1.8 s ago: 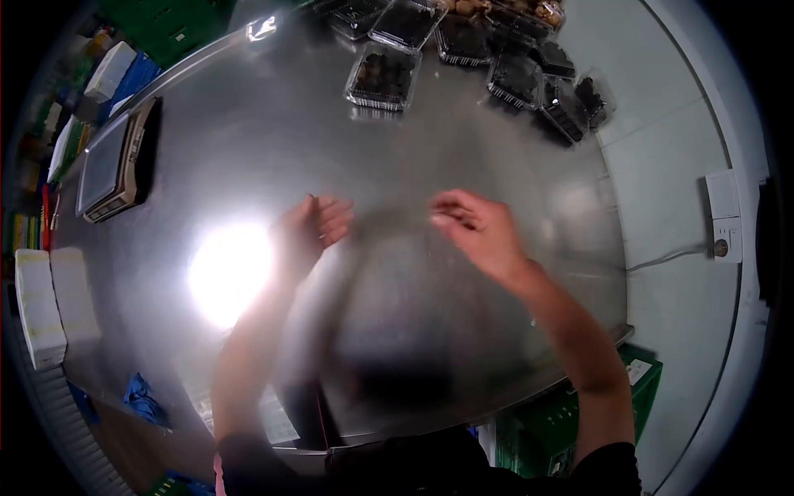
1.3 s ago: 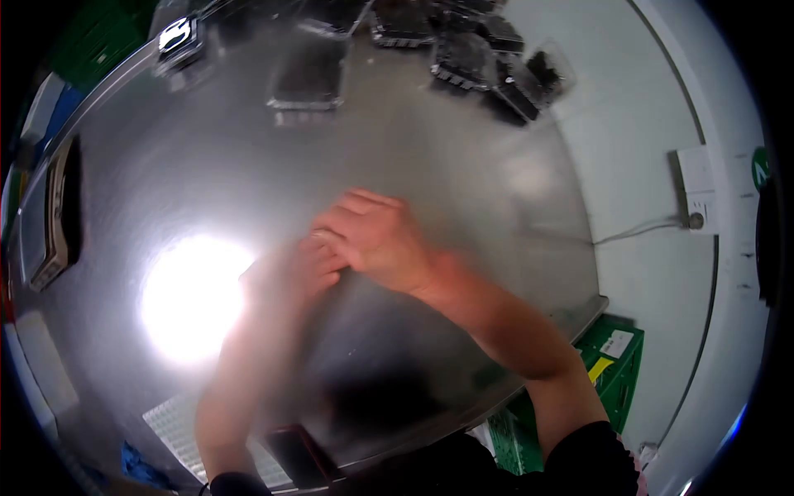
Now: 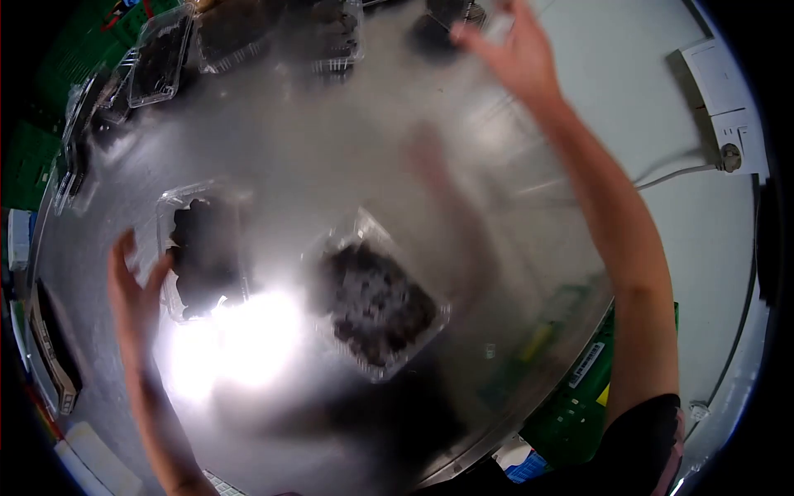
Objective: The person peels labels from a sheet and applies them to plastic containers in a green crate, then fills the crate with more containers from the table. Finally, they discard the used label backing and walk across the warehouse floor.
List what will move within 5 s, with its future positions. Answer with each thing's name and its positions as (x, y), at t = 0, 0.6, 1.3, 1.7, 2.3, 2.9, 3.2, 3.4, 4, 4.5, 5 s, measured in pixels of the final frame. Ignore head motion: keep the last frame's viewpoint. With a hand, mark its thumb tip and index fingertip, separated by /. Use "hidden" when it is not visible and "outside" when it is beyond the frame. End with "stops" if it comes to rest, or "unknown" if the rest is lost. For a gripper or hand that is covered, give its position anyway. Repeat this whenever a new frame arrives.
clear box of dark mushrooms: (205, 252) (182, 294) (148, 386) (148, 386) (287, 288) (400, 404) (646, 455) (679, 364) (626, 398) (627, 387) (630, 383)
clear box of dark mushrooms: (376, 301) (376, 301) (376, 301) (376, 301) (376, 301) (283, 378) outside (632, 410) (622, 399) (638, 396) (648, 388)
clear box of dark mushrooms: (449, 15) (429, 198) (395, 316) (169, 283) (350, 228) (412, 359) (639, 448) (652, 426) (640, 407) (639, 409) (653, 424)
clear box of dark mushrooms: (161, 56) (311, 91) (289, 415) (295, 407) (285, 382) (227, 349) (195, 424) (541, 369) (634, 370) (619, 357) (647, 376)
left hand: (161, 257)/(137, 236) (277, 58)/(276, 63) (259, 491)/(247, 465) (307, 472)/(297, 459) (274, 447)/(262, 424) (258, 443)/(254, 409) outside outside/(592, 477) (644, 391)/(638, 380) (624, 409)/(646, 388) (621, 415)/(643, 389)
right hand: (466, 29)/outside (496, 265)/(467, 252) (434, 307)/(437, 284) (173, 305)/(212, 261) (392, 221)/(370, 191) (437, 392)/(427, 307) (622, 474)/(632, 371) (656, 443)/(660, 404) (643, 411)/(639, 405) (639, 413)/(647, 411) (621, 411)/(646, 392)

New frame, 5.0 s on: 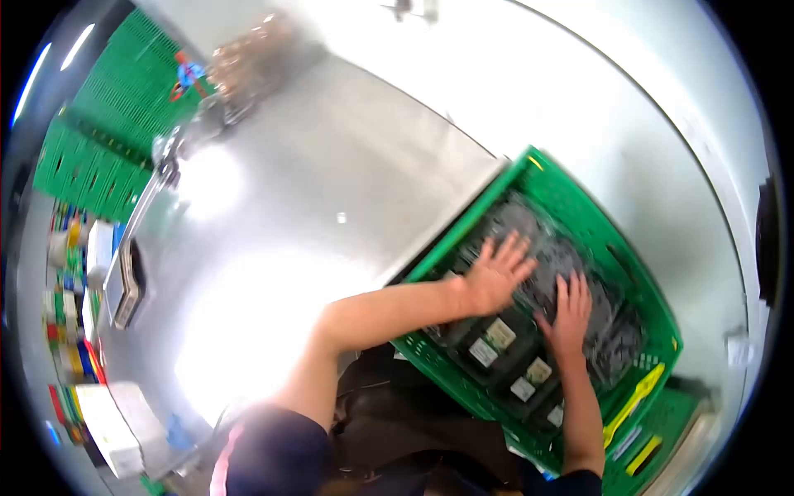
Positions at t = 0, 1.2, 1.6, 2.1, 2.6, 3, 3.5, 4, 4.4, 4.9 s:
clear box of dark mushrooms: hidden (211, 131) (214, 145) (224, 220) (228, 217) (228, 217) (228, 217) (247, 229) (260, 230) (247, 227)
clear box of dark mushrooms: hidden (247, 112) (241, 130) (247, 161) (250, 155) (236, 156) (227, 209) (245, 216) (254, 222) (239, 216)
clear box of dark mushrooms: hidden (259, 94) (270, 111) (294, 191) (294, 191) (294, 191) (294, 191) (294, 191) (294, 200) (288, 201)
clear box of dark mushrooms: hidden (288, 68) (288, 68) (286, 67) (290, 106) (311, 127) (269, 169) (277, 180) (285, 182) (273, 172)
left hand: (512, 300)/(531, 260) (208, 128)/(208, 135) (203, 164)/(208, 162) (204, 243)/(195, 240) (229, 148)/(221, 150) (214, 149)/(212, 151) (198, 204)/(200, 207) (214, 209)/(217, 212) (219, 218)/(224, 219) (217, 225)/(229, 219)
right hand: (543, 315)/(563, 278) (266, 80)/(274, 79) (271, 111)/(286, 99) (289, 66)/(297, 51) (298, 127)/(294, 100) (308, 131)/(321, 102) (275, 151)/(286, 147) (282, 175)/(297, 153) (278, 177)/(306, 168) (270, 177)/(282, 187)

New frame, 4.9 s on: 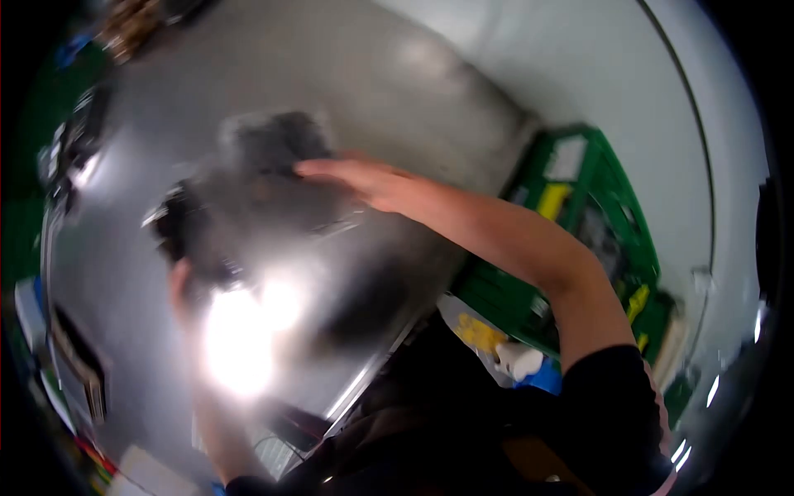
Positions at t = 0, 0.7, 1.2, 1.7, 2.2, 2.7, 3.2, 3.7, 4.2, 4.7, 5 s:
clear box of dark mushrooms: (211, 242) (579, 310) (562, 306) (565, 311) stops
clear box of dark mushrooms: (192, 229) (561, 293) (533, 286) (511, 270) (528, 277) (540, 293) stops
clear box of dark mushrooms: (288, 192) (591, 313) (560, 315) (563, 317) (584, 326) (588, 337) stops
clear box of dark mushrooms: (279, 155) (620, 318) (593, 326) (590, 332) (600, 341) stops
strip of green and white labels: hidden hidden hidden hidden hidden (423, 336) (423, 336) (419, 337) (441, 373) (455, 400) (442, 395)
left hand: (176, 265)/(188, 247) (605, 316)/(584, 284) (569, 299)/(563, 289) (535, 296)/(557, 269) (550, 338)/(560, 300) (574, 333)/(577, 317) (440, 376)/(422, 369) (410, 341)/(408, 339) (426, 366)/(428, 372) (435, 396)/(438, 395) (425, 393)/(429, 394)
right hand: (298, 172)/(296, 178) (628, 327)/(609, 313) (604, 334)/(600, 329) (597, 347)/(606, 334) (578, 348)/(588, 323) (567, 286)/(577, 264) (571, 392)/(570, 384) (513, 399)/(511, 390) (474, 367)/(467, 355) (438, 357)/(429, 370) (430, 361)/(431, 362)

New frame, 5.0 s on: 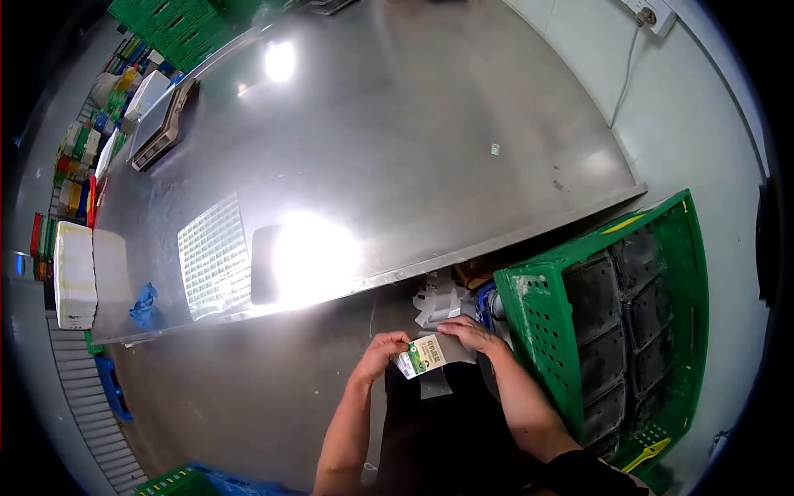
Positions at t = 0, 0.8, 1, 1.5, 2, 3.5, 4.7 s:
strip of green and white labels: (422, 356) (409, 325) (411, 332) (412, 335) (410, 317) (265, 275) hidden
tangle of white backing paper: (440, 301) (440, 308) (438, 318) (442, 333) (436, 326) (436, 326) (432, 338)
left hand: (407, 346)/(409, 352) (398, 322)/(405, 328) (400, 327)/(407, 324) (395, 324)/(402, 321) (392, 300)/(397, 297) (260, 290)/(255, 282) (435, 340)/(432, 338)
right hand: (438, 325)/(436, 334) (451, 325)/(458, 326) (454, 318)/(458, 314) (446, 309)/(445, 307) (438, 286)/(446, 276) (397, 355)/(401, 352) (429, 344)/(430, 343)

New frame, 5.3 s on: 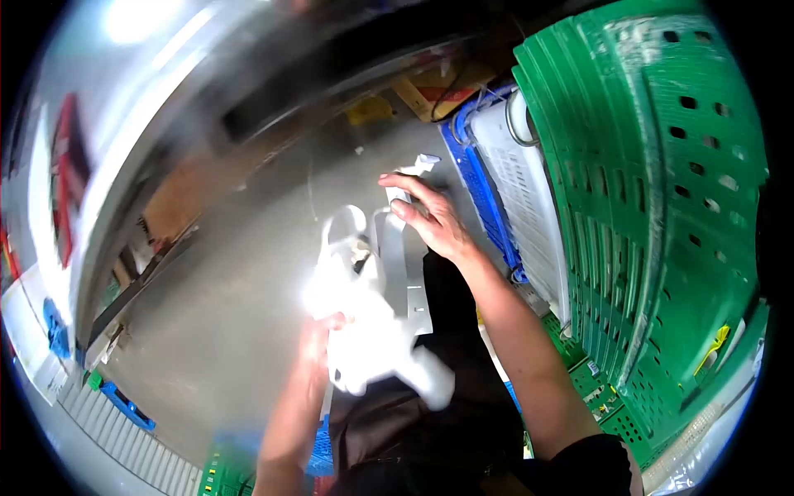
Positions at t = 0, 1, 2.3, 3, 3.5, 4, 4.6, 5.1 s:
tangle of white backing paper: (366, 316) (253, 364) hidden hidden hidden hidden hidden hidden
sheet of small green stickers: hidden (85, 197) (85, 197) (85, 197) (83, 200) hidden hidden (636, 481)
left hand: (342, 318)/(348, 299) (229, 392)/(224, 381) (128, 291)/(133, 287) (143, 347)/(150, 344) (108, 296)/(115, 293) (213, 329)/(218, 325) (250, 373)/(253, 366) (270, 335)/(273, 326)
right hand: (387, 215)/(378, 196) (305, 358)/(303, 351) (134, 311)/(134, 298) unknown

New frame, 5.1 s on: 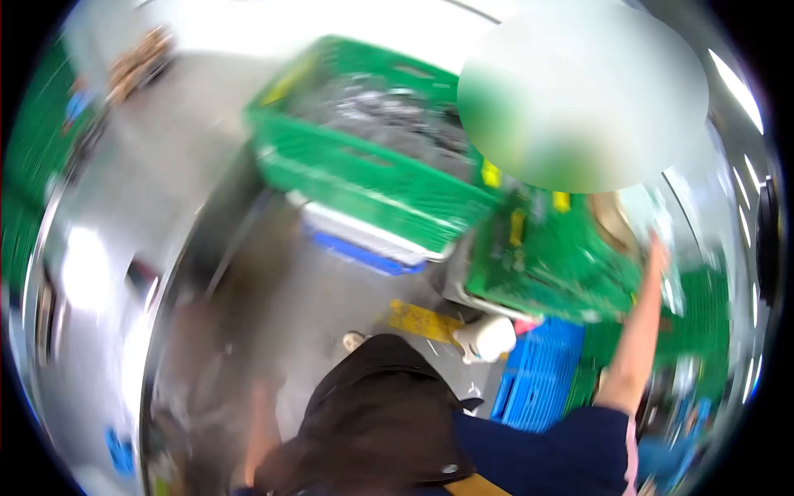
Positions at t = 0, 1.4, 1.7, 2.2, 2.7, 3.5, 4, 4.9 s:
phone in a red case: (144, 280) (124, 389) (116, 401) hidden hidden hidden hidden hidden
left hand: (271, 374)/(271, 370) outside outside outside unknown
right hand: (650, 231)/(661, 234) (132, 411)/(116, 385) (117, 422)/(102, 403) unknown

